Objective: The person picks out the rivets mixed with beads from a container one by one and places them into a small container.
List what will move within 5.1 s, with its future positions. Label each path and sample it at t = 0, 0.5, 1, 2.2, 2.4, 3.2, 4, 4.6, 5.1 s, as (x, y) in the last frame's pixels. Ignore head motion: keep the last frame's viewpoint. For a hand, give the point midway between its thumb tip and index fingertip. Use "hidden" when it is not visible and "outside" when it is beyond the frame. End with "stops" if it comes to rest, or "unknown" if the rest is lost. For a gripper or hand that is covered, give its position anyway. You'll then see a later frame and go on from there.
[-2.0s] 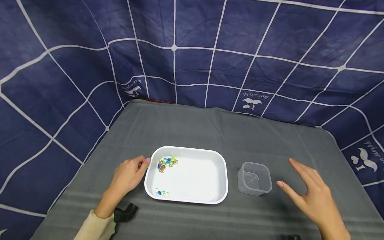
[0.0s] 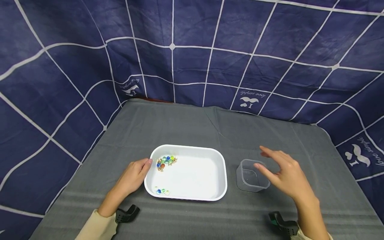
right hand: (256, 158) (251, 157) (237, 156) (217, 149) (215, 148) (204, 143) (196, 139) (185, 140) (175, 141)

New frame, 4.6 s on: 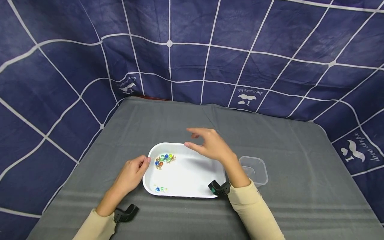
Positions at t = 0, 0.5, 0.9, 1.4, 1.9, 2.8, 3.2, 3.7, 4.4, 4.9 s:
right hand: (184, 138) (173, 139) (168, 140) (162, 144) (161, 149) (162, 164) (163, 165) (165, 165) (169, 166) (169, 166)

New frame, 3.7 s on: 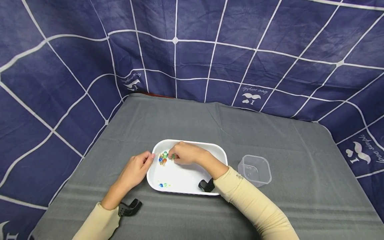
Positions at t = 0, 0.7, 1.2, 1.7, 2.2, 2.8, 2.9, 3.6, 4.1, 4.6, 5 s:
small gold metal rivet: hidden (175, 161) (175, 161) (175, 159) (176, 158) (181, 155) (182, 155) (189, 155) (199, 153) (209, 152) (217, 151)
right hand: (169, 162) (173, 163) (173, 163) (173, 161) (175, 158) (179, 156) (180, 157) (188, 155) (197, 154) (207, 153) (217, 152)

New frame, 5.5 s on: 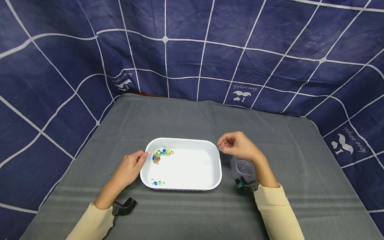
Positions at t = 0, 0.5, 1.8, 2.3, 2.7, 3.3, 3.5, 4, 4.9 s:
small gold metal rivet: (218, 147) (228, 146) (245, 149) (246, 149) (246, 149) hidden hidden hidden hidden
right hand: (219, 148) (228, 147) (246, 149) (249, 148) (248, 148) (243, 146) (241, 146) (235, 143) (219, 139)

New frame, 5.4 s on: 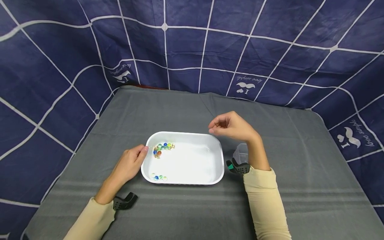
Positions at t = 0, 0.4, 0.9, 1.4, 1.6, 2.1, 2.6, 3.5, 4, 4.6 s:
right hand: (209, 131) (198, 129) (189, 127) (180, 129) (177, 129) (168, 131) (158, 135) (154, 147) (154, 154) (157, 158)

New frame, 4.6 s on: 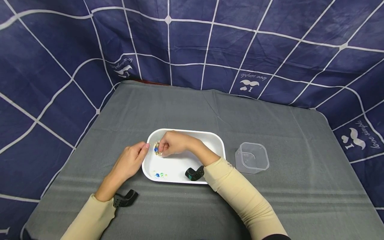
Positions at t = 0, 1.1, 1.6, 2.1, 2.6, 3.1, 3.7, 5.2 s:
small gold metal rivet: (161, 155) (159, 155) (160, 152) (164, 147) (165, 142) (167, 139) (175, 135) (209, 135)
right hand: (158, 156) (158, 157) (158, 154) (160, 148) (164, 144) (165, 140) (173, 137) (209, 136)

